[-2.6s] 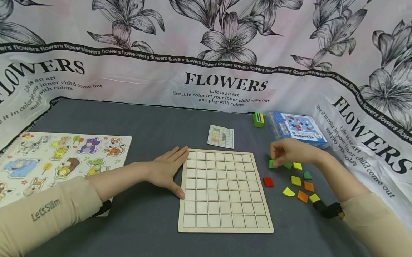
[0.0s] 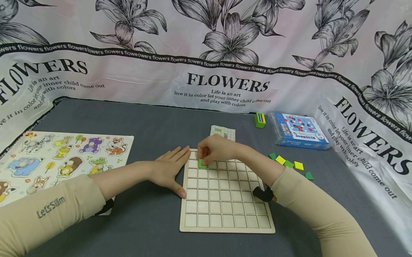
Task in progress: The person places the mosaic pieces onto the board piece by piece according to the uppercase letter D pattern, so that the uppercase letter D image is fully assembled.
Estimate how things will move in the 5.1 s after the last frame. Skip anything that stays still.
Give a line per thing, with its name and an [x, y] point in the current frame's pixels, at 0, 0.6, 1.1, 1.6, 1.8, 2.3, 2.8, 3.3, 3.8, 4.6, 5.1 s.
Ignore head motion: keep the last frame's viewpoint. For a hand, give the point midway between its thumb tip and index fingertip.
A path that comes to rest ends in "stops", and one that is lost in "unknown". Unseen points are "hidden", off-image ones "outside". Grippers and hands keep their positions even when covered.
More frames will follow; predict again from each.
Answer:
light green square tile: [289, 164] [289, 164] [289, 164] [289, 164] [289, 164] [289, 164] [289, 165] [288, 164] [288, 163] [242, 155] [222, 153]
right hand: [204, 163] [208, 156] [242, 145] [279, 148] [286, 151] [291, 160] [291, 164] [291, 164] [289, 161] [244, 154] [225, 152]

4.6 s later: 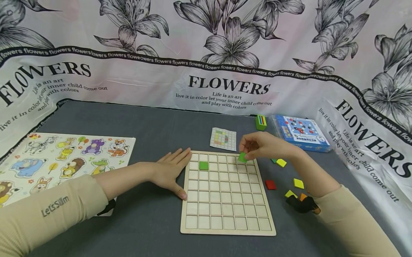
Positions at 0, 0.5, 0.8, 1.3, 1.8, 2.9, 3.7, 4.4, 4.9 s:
light green square tile: [243, 157] [222, 155] [217, 155] [215, 163] stops
right hand: [245, 155] [225, 154] [220, 153] [217, 161] [215, 164] [243, 143] [286, 156] [284, 162] [283, 163]

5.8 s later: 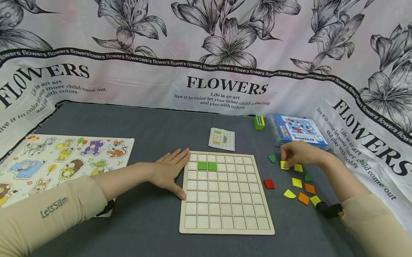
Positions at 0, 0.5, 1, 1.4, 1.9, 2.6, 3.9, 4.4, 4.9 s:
yellow square tile: [285, 165] [267, 162] [239, 159] [225, 156] [222, 163] [222, 166] stops
right hand: [286, 164] [267, 159] [240, 157] [227, 155] [223, 160] [223, 165] [263, 147] [275, 154] [273, 157]

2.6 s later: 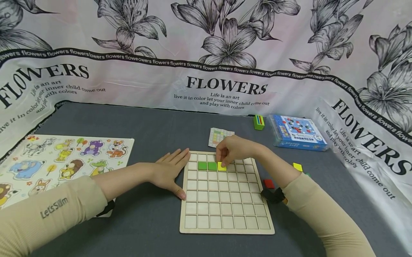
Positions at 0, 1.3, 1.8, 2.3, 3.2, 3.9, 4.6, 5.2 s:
dark green quarter-circle tile: [272, 158] [272, 158] [272, 158] [271, 157] [264, 152] [240, 159] [232, 175] [233, 176]
right hand: [223, 165] [263, 147] [275, 153] [273, 157] [265, 152] [241, 160] [232, 174] [232, 175]

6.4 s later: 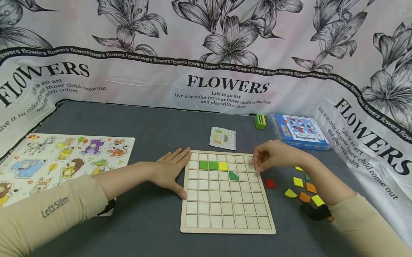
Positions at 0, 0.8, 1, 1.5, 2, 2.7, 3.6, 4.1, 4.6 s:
red square tile: [270, 183] [270, 183] [270, 183] [269, 183] [266, 175] [239, 176] [236, 186] stops
right hand: [258, 168] [271, 180] [271, 181] [271, 182] [268, 172] [241, 173] [237, 183] [236, 184] [247, 168]

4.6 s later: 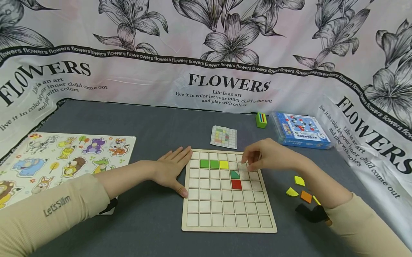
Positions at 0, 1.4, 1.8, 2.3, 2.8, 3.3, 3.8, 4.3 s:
dark green quarter-circle tile: hidden [311, 176] [312, 177] [286, 168] [251, 175] [241, 190] [238, 194] [237, 194]
right hand: [248, 167] [313, 176] [317, 175] [284, 168] [253, 175] [246, 188] [244, 192] [243, 193]

